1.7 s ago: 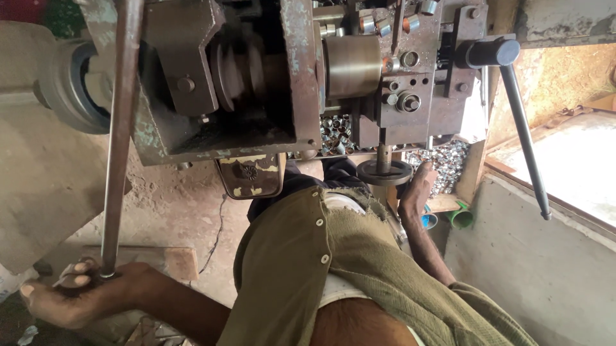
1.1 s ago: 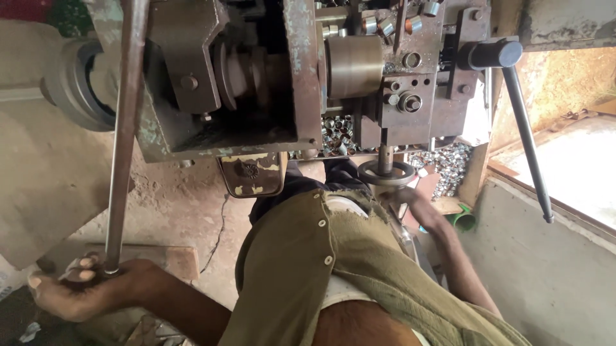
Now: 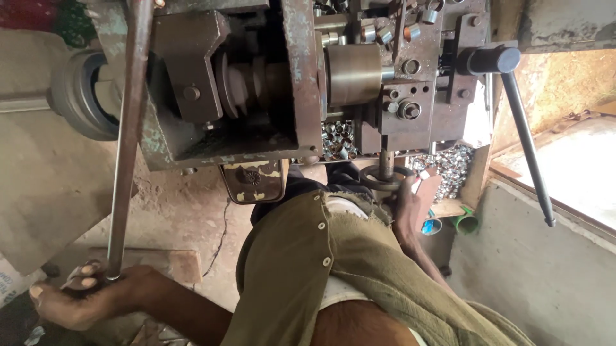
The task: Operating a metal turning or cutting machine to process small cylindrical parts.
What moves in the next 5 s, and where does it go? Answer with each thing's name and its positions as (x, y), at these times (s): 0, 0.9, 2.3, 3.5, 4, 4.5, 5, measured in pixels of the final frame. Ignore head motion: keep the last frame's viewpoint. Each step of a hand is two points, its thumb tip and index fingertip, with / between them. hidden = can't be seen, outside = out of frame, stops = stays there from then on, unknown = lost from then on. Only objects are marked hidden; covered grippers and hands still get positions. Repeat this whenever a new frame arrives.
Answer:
left hand: (82, 267)/(42, 294) (88, 266)/(48, 290) (90, 260)/(47, 293) (91, 261)/(47, 284) (97, 265)/(68, 286) (84, 266)/(47, 287) (85, 270)/(46, 295)
right hand: (402, 179)/(386, 185) (384, 179)/(379, 181) (382, 187)/(377, 183) (378, 175)/(377, 173) (384, 177)/(372, 173) (379, 178)/(374, 173) (432, 174)/(399, 184)

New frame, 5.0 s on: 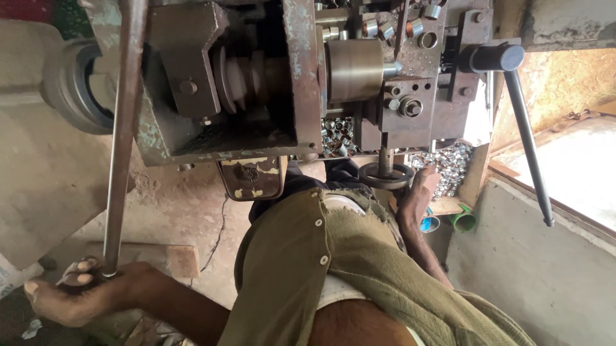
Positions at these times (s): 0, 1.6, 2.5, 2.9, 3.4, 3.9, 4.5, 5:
left hand: (78, 267)/(39, 293) (78, 261)/(39, 286) (75, 264)/(37, 289) (81, 265)/(39, 292) (87, 259)/(49, 285) (85, 262)/(35, 293) stops
right hand: (430, 171)/(397, 181) (403, 179)/(391, 176) (428, 167)/(406, 188) (372, 177)/(372, 181) (368, 184)/(364, 175) (378, 188)/(375, 176) (423, 171)/(397, 180) (431, 168)/(404, 190)

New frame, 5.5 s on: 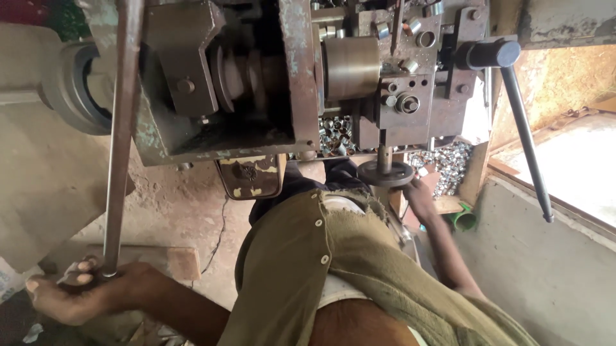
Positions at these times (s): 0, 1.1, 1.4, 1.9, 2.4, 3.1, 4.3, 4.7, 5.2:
long steel lever: (120, 136) (148, 135) (122, 135) (128, 140) (129, 139) (131, 135) (126, 140) stops
left hand: (60, 288)/(67, 287) (127, 266)/(100, 280) (87, 266)/(51, 292) (80, 269)/(47, 288) (89, 270)/(48, 292) (92, 266)/(57, 290) (81, 272)/(42, 291) (82, 272)/(45, 296) (89, 270)/(50, 296)
right hand: (401, 179)/(394, 183) (370, 174)/(366, 172) (369, 180)/(363, 172) (373, 192)/(371, 178) (430, 170)/(403, 182) (367, 177)/(367, 176) (393, 194)/(384, 190) (381, 189)/(374, 184) (430, 170)/(405, 186)

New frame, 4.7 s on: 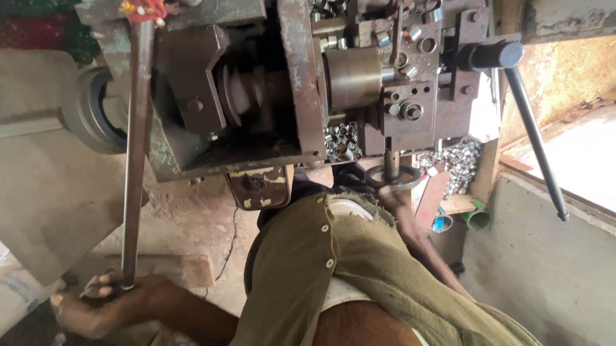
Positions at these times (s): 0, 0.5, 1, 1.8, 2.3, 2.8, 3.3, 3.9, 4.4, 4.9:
left hand: (95, 280)/(62, 303) (102, 278)/(66, 304) (105, 279)/(68, 305) (109, 275)/(81, 297) (98, 278)/(64, 302) (95, 280)/(62, 298) (98, 278)/(63, 297) (119, 273)/(80, 300) (100, 277)/(64, 302) (93, 275)/(63, 293)
right hand: (386, 190)/(378, 184) (435, 170)/(409, 186) (384, 185)/(378, 187) (381, 181)/(372, 177) (381, 183)/(373, 177) (435, 170)/(408, 192) (398, 177)/(388, 181) (374, 181)/(368, 172) (397, 187)/(391, 179) (426, 173)/(402, 185)

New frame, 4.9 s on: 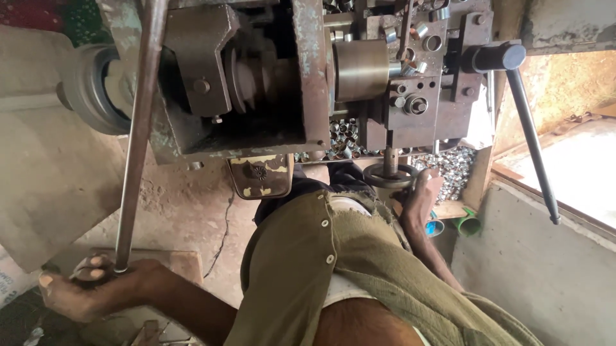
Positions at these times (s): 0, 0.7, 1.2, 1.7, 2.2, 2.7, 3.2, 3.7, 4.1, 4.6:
long steel lever: (137, 136) (138, 139) (147, 145) (140, 147) (137, 145) (137, 145) (141, 138) (137, 133) stops
left hand: (84, 262)/(52, 280) (94, 265)/(61, 286) (102, 264)/(70, 278) (102, 265)/(67, 285) (108, 264)/(78, 288) (107, 263)/(79, 289) (104, 269)/(66, 288) (106, 260)/(66, 280) (86, 261)/(46, 281) (92, 264)/(54, 287)
right hand: (425, 174)/(400, 186) (415, 176)/(399, 184) (395, 194)/(385, 190) (376, 183)/(374, 183) (390, 183)/(388, 178) (435, 172)/(404, 177) (386, 177)/(380, 181) (376, 186)/(368, 184) (372, 186)/(362, 178) (377, 184)/(376, 179)

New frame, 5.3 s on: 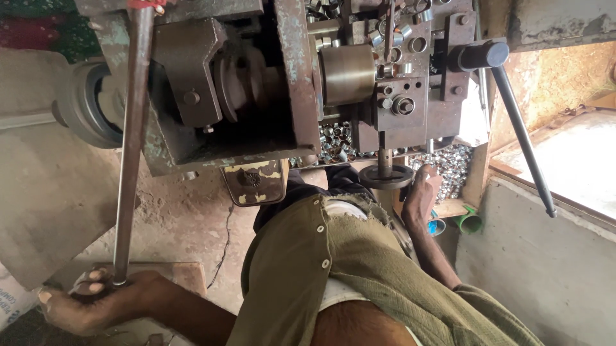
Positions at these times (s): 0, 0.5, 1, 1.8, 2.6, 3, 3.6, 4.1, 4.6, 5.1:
long steel lever: (130, 146) (131, 143) (143, 143) (132, 152) (131, 151) (130, 146) (141, 145) (132, 151) stops
left hand: (90, 274)/(56, 297) (92, 271)/(54, 295) (116, 274)/(76, 296) (85, 279)/(54, 297) (93, 283)/(58, 306) (99, 276)/(59, 302) (119, 275)/(80, 298) (98, 275)/(56, 304) (97, 282)/(66, 297) (77, 299)/(84, 293)
right hand: (430, 170)/(406, 194) (398, 184)/(390, 185) (372, 181)/(367, 175) (373, 194)/(374, 184) (432, 170)/(410, 195) (377, 180)/(378, 177) (381, 182)/(369, 177) (370, 195)/(362, 187) (380, 189)/(380, 184) (427, 168)/(397, 182)

